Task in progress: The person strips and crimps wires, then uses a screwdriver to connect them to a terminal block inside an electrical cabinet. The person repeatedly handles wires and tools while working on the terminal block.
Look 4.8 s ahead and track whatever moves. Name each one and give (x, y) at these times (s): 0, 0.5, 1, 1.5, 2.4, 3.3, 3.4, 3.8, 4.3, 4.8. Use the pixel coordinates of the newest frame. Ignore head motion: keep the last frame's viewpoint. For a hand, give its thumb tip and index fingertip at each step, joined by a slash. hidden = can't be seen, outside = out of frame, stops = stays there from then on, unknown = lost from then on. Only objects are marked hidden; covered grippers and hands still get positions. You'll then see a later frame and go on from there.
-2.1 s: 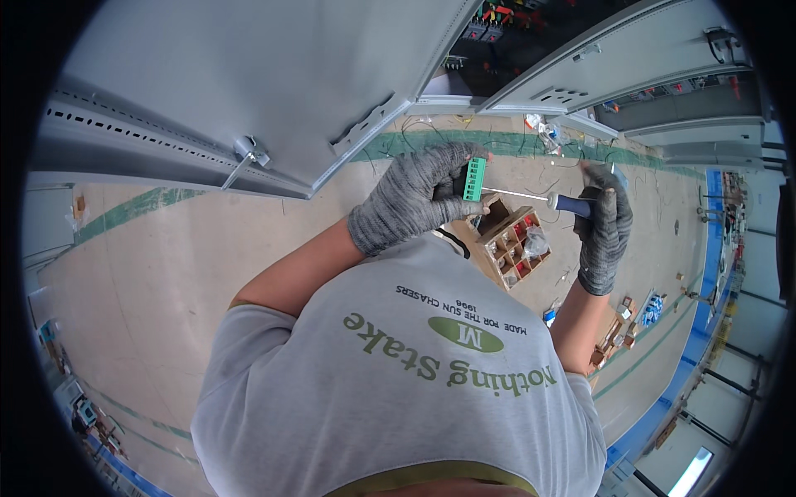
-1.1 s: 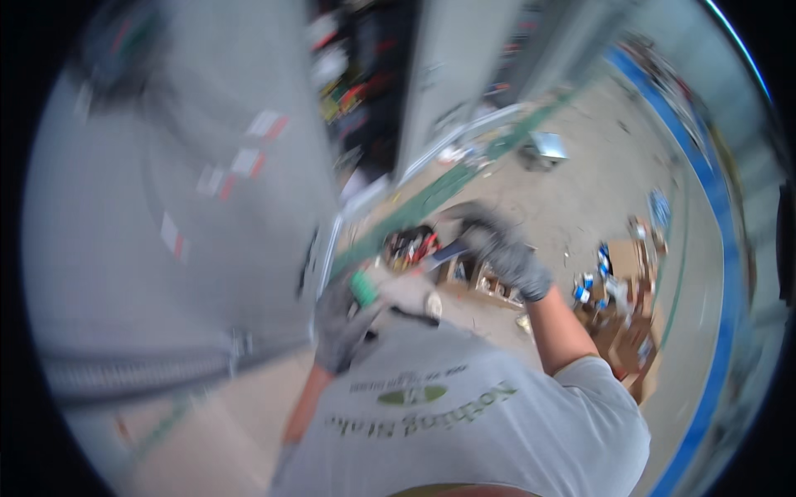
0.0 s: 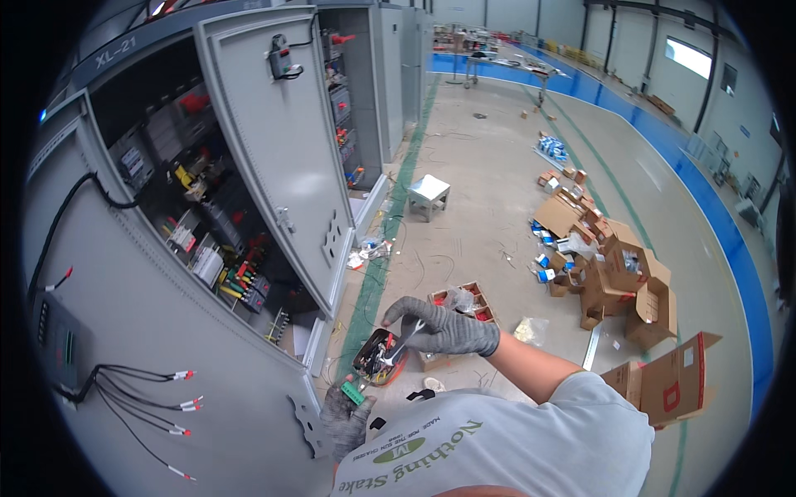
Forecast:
green terminal block: (353, 394) (343, 406) (349, 422) (339, 431) (300, 403) (236, 346) (223, 338) (203, 315) (171, 306) (161, 308)
blue and white screwdriver: (393, 352) (373, 374) (388, 378) (365, 385) (315, 339) (286, 365) (276, 366) (252, 349) (221, 330) (209, 328)
bundle of black wires with red ferrules: (143, 398) (143, 398) (143, 398) (143, 398) (143, 398) (143, 398) (143, 407) (139, 401) (121, 395) (127, 396)
left hand: (375, 403)/(348, 378) (365, 413)/(336, 390) (370, 426)/(338, 409) (363, 434)/(329, 418) (327, 394)/(282, 391) (248, 408)/(215, 396) (217, 407)/(189, 392) (182, 363)/(172, 346) (157, 359)/(152, 356) (141, 345)/(138, 341)
right hand: (404, 338)/(388, 324) (394, 343)/(380, 340) (393, 358)/(377, 329) (364, 362)/(349, 348) (292, 320)/(281, 321) (235, 338)/(233, 351) (222, 331)/(219, 344) (204, 307)/(201, 322) (170, 298)/(166, 311) (161, 300)/(158, 316)

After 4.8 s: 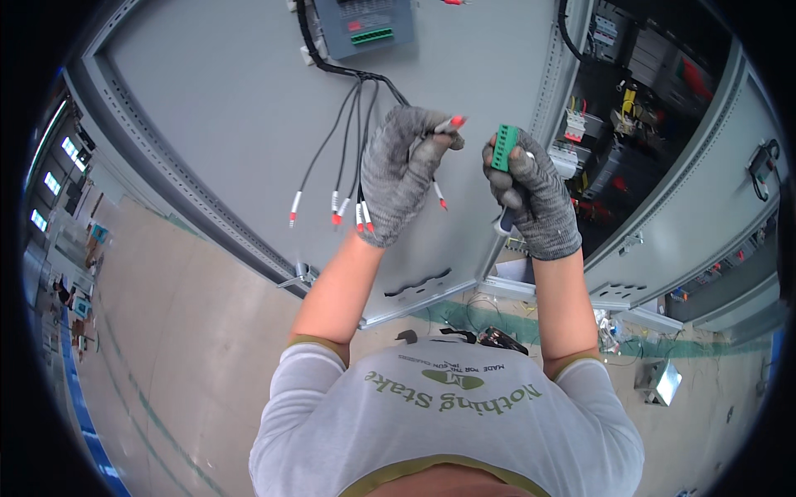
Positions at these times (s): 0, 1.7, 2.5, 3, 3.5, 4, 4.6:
green terminal block: (504, 148) (525, 146) (541, 156) (466, 292) (278, 463) outside outside
blue and white screwdriver: (505, 221) (537, 230) (542, 241) (501, 303) hidden hidden outside
bundle of black wires with red ferrules: (361, 143) (367, 145) (348, 139) (353, 140) (362, 144) (360, 151) (383, 128)
left hand: (447, 135)/(449, 128) (495, 167)/(494, 153) (489, 165)/(486, 150) (481, 172)/(480, 159) (482, 177)/(483, 164) (480, 163)/(481, 155) (443, 128)/(445, 112)
right hand: (514, 148)/(493, 144) (530, 133)/(524, 147) (550, 152)/(538, 162) (457, 316)/(466, 289) (277, 430)/(274, 393) (315, 468)/(312, 435) outside

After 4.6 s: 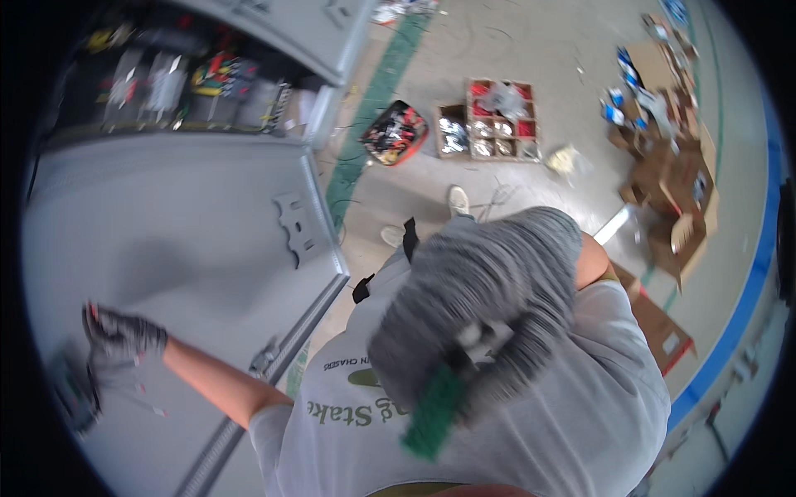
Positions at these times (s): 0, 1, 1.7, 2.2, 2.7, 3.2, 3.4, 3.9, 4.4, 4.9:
green terminal block: (433, 413) (485, 161) (482, 146) (423, 164) (378, 149) hidden hidden hidden hidden hidden
blue and white screwdriver: (479, 342) hidden hidden (437, 164) (399, 142) (369, 181) hidden hidden hidden hidden
red and blue crimping pliers: (400, 134) (400, 134) (410, 126) (398, 128) (334, 116) (220, 217) (229, 241) (184, 331) (167, 292) (148, 297)
left hand: (97, 312)/(90, 309) (375, 166)/(372, 160) (412, 139)/(408, 138) (402, 140)/(404, 142) (354, 149)/(361, 140) (289, 206)/(299, 192) (296, 257)/(311, 245) (261, 324)/(236, 299) (162, 324)/(141, 325) (135, 335)/(119, 335)
right hand: (451, 410)/(414, 388) (483, 164)/(489, 166) (480, 150)/(482, 151) (425, 168)/(425, 164) (385, 153)/(387, 146) (351, 209)/(348, 188) (296, 185)/(286, 175) (213, 285)/(204, 267) (189, 277)/(176, 255) (176, 287)/(172, 265)

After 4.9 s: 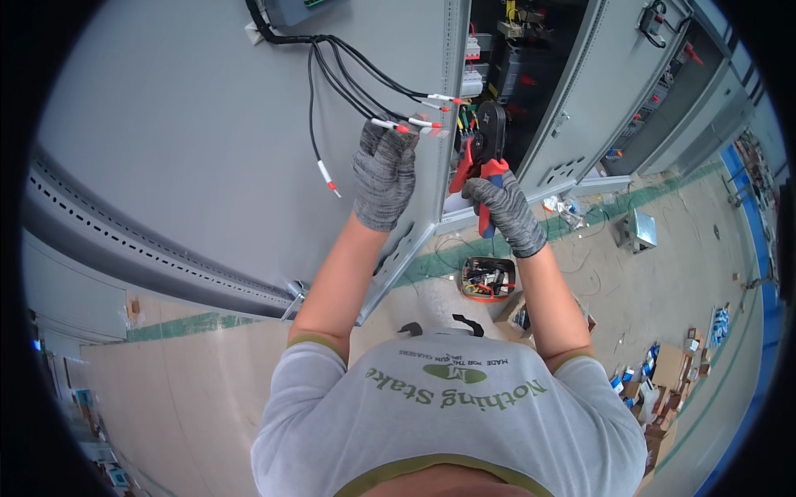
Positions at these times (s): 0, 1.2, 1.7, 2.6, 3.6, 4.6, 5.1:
red and blue crimping pliers: (485, 162) (478, 138) (477, 134) (463, 129) (466, 127) (467, 174) (473, 146)
bundle of black wires with red ferrules: (361, 89) (360, 88) (360, 90) (362, 94) (362, 94) (345, 95) (358, 86)
left hand: (410, 135)/(418, 112) (442, 104)/(442, 91) (436, 108)/(440, 96) (469, 204)/(448, 167) (469, 201)/(453, 177) (369, 148)/(368, 122) (422, 112)/(414, 98)
right hand: (470, 184)/(467, 171) (458, 165)/(461, 147) (453, 158)/(463, 136) (438, 149)/(448, 137) (432, 147)/(442, 133) (442, 209)/(437, 176) (444, 186)/(448, 166)

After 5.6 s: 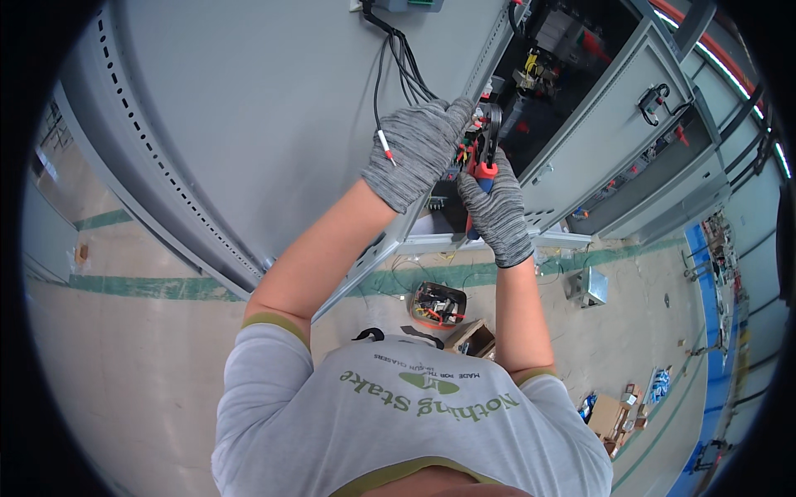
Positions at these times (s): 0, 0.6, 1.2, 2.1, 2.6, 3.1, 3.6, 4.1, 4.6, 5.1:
green terminal block: hidden hidden hidden hidden hidden hidden hidden hidden (419, 295) (476, 241)
red and blue crimping pliers: (486, 162) (485, 154) (480, 157) (470, 150) (457, 156) (489, 192) (453, 313) (450, 307) (443, 311) (443, 311)
bundle of black wires with red ferrules: (410, 81) (397, 94) stops
left hand: (466, 123)/(459, 111) (438, 179)/(436, 171) (479, 235)/(471, 191) (464, 218)/(455, 200) (445, 208)/(437, 180) (446, 217)/(438, 211) (417, 318)/(416, 321) (399, 337)/(400, 341) (403, 269)/(417, 273) (459, 203)/(478, 210)
right hand: (461, 177)/(478, 151) (462, 169)/(473, 150) (457, 169)/(468, 148) (444, 154)/(454, 140) (439, 169)/(446, 158) (485, 202)/(482, 193) (450, 312)/(452, 315) (436, 317)/(440, 317) (432, 305)/(430, 307) (475, 250)/(474, 245)

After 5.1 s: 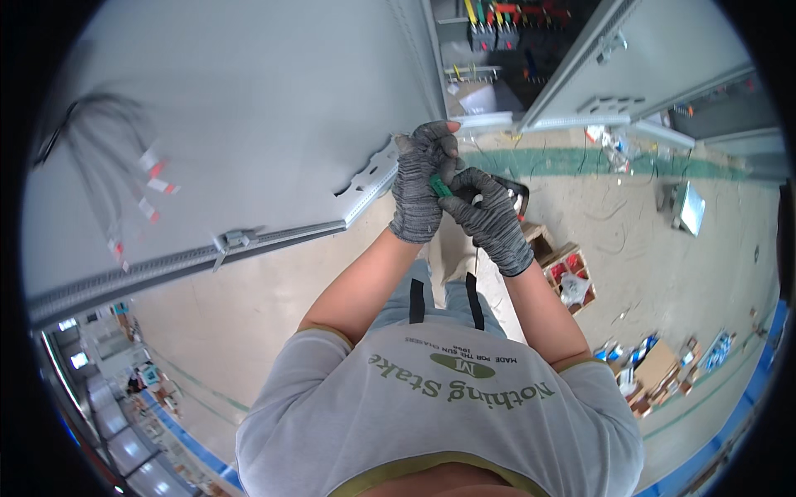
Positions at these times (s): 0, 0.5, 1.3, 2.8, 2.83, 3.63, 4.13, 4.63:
green terminal block: (440, 188) (363, 149) (231, 78) (192, 12) (192, 10) (170, 24) (180, 43) (212, 27)
blue and white screwdriver: (478, 200) (413, 238) (296, 190) (259, 149) (259, 144) (239, 137) (252, 142) hidden
bundle of black wires with red ferrules: (118, 155) (118, 155) (114, 146) (79, 199) (81, 197) (89, 171) (82, 187) (94, 163)
left hand: (395, 133)/(451, 129) (375, 185)/(344, 124) (204, 118)/(177, 101) (176, 78)/(159, 53) (177, 75)/(161, 51) (197, 56)/(174, 24) (198, 74)/(158, 18) (221, 58)/(191, 12)
right hand: (440, 201)/(448, 187) (380, 143)/(364, 156) (232, 65)/(254, 84) (184, 9)/(211, 19) (185, 8)/(214, 20) (164, 14)/(185, 35) (176, 35)/(209, 33) unknown

